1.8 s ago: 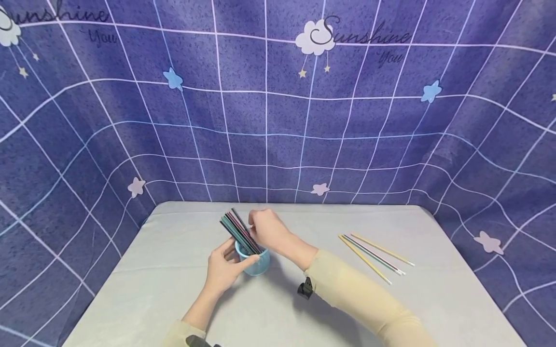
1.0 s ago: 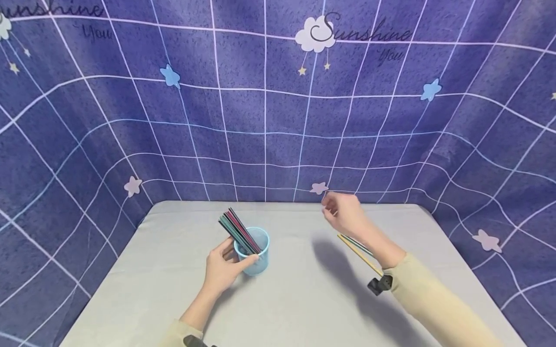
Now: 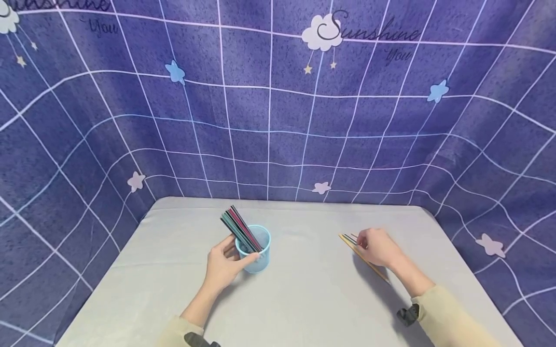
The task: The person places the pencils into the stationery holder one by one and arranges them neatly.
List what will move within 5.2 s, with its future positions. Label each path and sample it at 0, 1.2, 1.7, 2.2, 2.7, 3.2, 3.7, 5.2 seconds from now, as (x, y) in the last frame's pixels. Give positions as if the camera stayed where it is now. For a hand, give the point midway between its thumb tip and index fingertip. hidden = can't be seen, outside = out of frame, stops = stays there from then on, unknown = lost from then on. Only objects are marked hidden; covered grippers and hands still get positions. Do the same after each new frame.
yellow pencil: (365, 259) (348, 243) (313, 216) (285, 198) (258, 222) (251, 233) (245, 230) (240, 233)
right hand: (352, 247) (340, 240) (307, 215) (280, 200) (254, 221) (248, 234) (243, 235) (316, 215)

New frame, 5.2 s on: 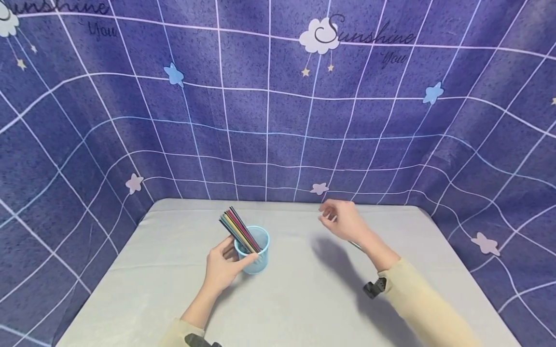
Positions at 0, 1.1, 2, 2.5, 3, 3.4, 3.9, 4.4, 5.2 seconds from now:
teal pencil: hidden (366, 252) (354, 230) (320, 200) (277, 203) (262, 225) (255, 231) (246, 230) (246, 231)
right hand: (314, 215) (353, 248) (341, 224) (317, 197) (276, 199) (258, 217) (250, 227) (242, 229) (271, 208)

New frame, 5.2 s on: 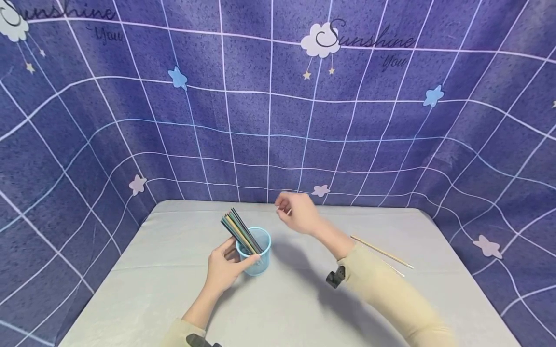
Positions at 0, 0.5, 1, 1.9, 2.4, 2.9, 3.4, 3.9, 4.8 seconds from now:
red pencil: (388, 264) (388, 264) (388, 264) (388, 264) (374, 254) (363, 238) (322, 198) (273, 205) (255, 226)
right hand: (272, 209) (317, 200) (344, 210) (360, 240) (363, 252) (354, 238) (316, 200) (268, 205) (251, 224)

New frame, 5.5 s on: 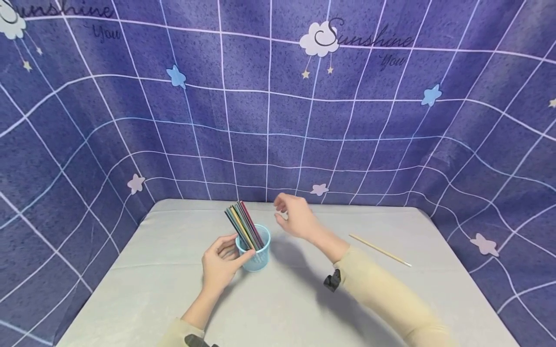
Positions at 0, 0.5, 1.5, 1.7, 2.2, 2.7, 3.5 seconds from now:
yellow pencil: (381, 251) (381, 251) (378, 247) (376, 248) (360, 219) (329, 188) (267, 214)
right hand: (270, 210) (326, 209) (361, 244) (360, 243) (349, 211) (325, 188) (265, 209)

